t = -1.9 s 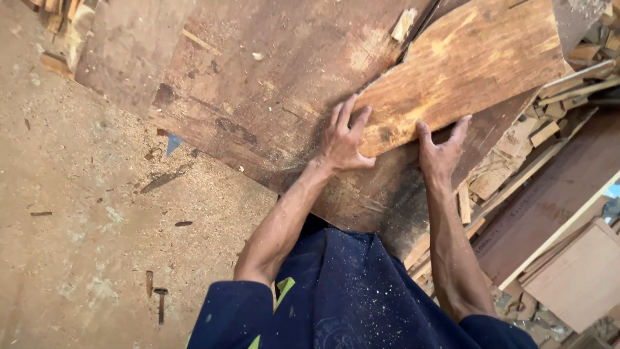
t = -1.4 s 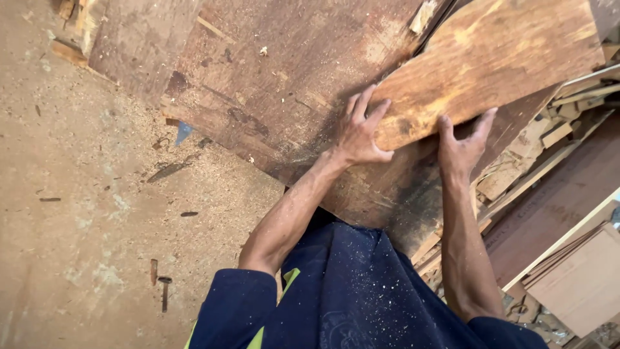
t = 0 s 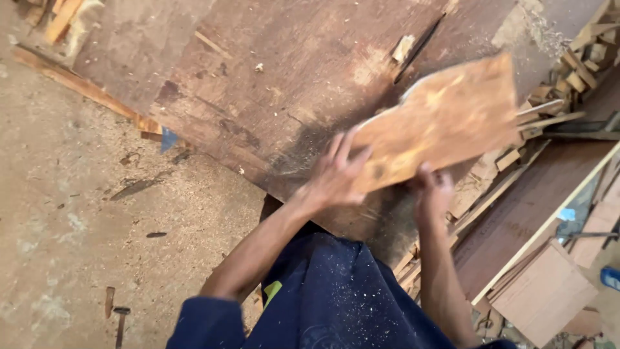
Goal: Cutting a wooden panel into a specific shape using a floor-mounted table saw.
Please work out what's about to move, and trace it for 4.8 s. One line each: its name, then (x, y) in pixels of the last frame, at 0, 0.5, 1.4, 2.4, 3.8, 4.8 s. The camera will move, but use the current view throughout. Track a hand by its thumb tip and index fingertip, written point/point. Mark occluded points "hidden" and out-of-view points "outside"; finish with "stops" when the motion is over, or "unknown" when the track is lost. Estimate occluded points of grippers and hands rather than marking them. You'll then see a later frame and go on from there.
shaped wooden panel: (441, 121) (398, 214) (303, 142) (304, 94) (379, 37) (378, 34)
left hand: (360, 190)/(367, 149) (295, 243)/(304, 237) (293, 242)/(275, 172) outside (287, 93)/(324, 25) (297, 88)/(333, 16)
right hand: (424, 165)/(427, 167) (480, 207)/(521, 200) (327, 235)/(342, 201) (290, 198)/(312, 175) (324, 130)/(352, 120) (337, 124)/(360, 111)

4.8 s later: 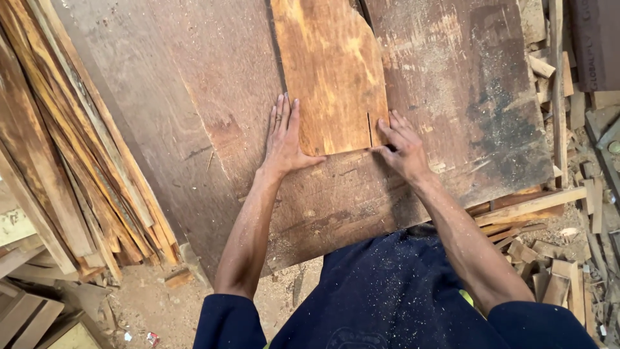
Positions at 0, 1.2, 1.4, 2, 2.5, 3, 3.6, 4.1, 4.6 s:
shaped wooden panel: (329, 66) (328, 66) (330, 66) (328, 64) (325, 65) (328, 70) (321, 59) (317, 46) (312, 58)
left hand: (325, 163)/(292, 99) (335, 154)/(297, 99) (337, 154)/(297, 99) (340, 150)/(296, 96) (347, 155)/(301, 105) (359, 148)/(310, 104) (358, 141)/(308, 100) (355, 131)/(304, 89) (366, 156)/(316, 117)
right hand: (374, 147)/(379, 121) (390, 130)/(390, 110) (392, 129)/(391, 113) (396, 118)/(393, 105) (400, 123)/(398, 108) (409, 113)/(405, 100) (408, 99)/(404, 89) (405, 87)/(401, 75) (415, 112)/(410, 99)

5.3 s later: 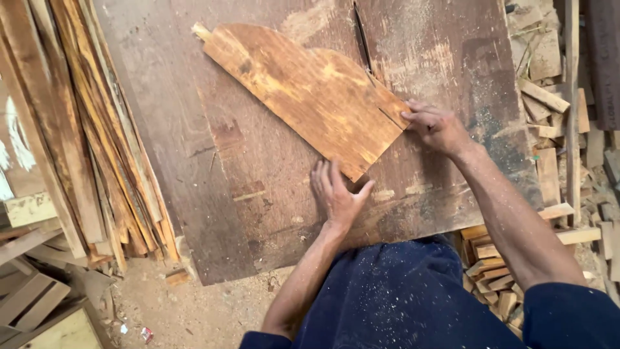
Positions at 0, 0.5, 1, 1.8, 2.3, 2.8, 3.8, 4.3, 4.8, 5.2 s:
shaped wooden panel: (310, 97) (305, 101) (310, 84) (296, 135) (299, 158) (329, 150) (318, 91) (325, 87) (329, 82) (321, 86)
left hand: (373, 185)/(329, 158) (358, 182)/(308, 151) (367, 162)/(320, 134) (299, 192)/(282, 194) (293, 215)/(292, 216) (371, 230)/(332, 212) (361, 172)/(312, 134) (358, 160)/(307, 120) (358, 150)/(307, 111) (371, 156)/(314, 124)
right hand: (414, 126)/(403, 113) (403, 146)/(395, 134) (412, 119)/(404, 106) (365, 198)/(368, 174) (369, 178)/(365, 181) (430, 208)/(425, 162) (411, 129)/(405, 114) (407, 116)/(402, 106) (405, 102)/(400, 89) (411, 104)/(405, 95)

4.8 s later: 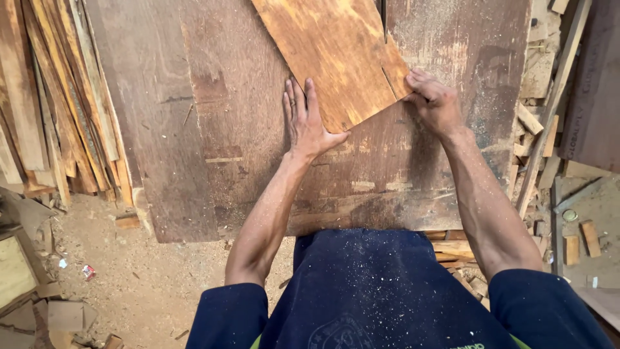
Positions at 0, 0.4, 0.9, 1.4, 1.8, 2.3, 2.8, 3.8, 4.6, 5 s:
shaped wooden panel: (334, 50) (324, 53) (329, 47) (329, 33) (315, 43) (311, 108) (309, 113) (307, 42) (311, 41) (311, 33)
left hand: (347, 133)/(304, 78) (360, 143)/(308, 95) (361, 130)/(312, 82) (361, 121)/(312, 72) (358, 143)/(312, 100) (352, 205)/(311, 162) (350, 214)/(309, 162) (359, 154)/(309, 95) (375, 143)/(323, 91) (373, 138)/(321, 85)
right hand: (407, 93)/(406, 78) (412, 97)/(410, 85) (416, 80)/(412, 71) (419, 69)/(413, 61) (411, 102)/(408, 91) (388, 165)/(398, 163) (496, 135)/(495, 114) (391, 112)/(395, 102) (403, 101)/(408, 86) (403, 93)/(408, 76)

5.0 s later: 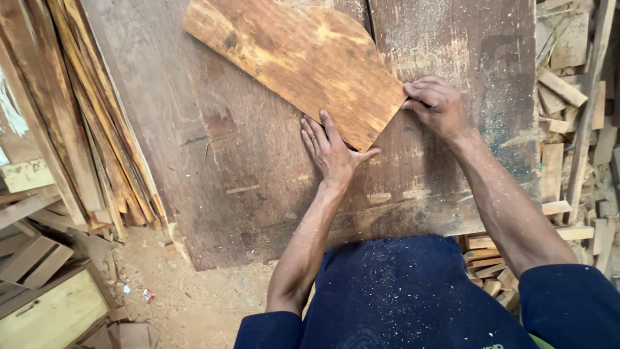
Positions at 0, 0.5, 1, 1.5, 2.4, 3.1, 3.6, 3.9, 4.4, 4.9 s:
shaped wooden panel: (302, 64) (297, 71) (247, 157) (266, 229) (439, 173) (447, 117) (450, 66) (445, 58) (444, 47) (449, 84)
left hand: (380, 153)/(319, 111) (371, 165)/(309, 120) (271, 190)/(288, 168) (278, 290)/(312, 269) (371, 244)/(344, 198) (384, 197)/(364, 171) (398, 169)/(361, 121) (398, 162)/(359, 120) (398, 154)/(359, 113) (402, 181)/(367, 149)
right hand: (403, 104)/(406, 88) (395, 120)/(397, 111) (312, 261)/(311, 257) (316, 278)/(311, 277) (451, 173)/(468, 128) (462, 174)/(433, 102) (496, 113)/(444, 59) (497, 103)/(440, 58) (499, 90)/(438, 49) (498, 125)/(449, 78)

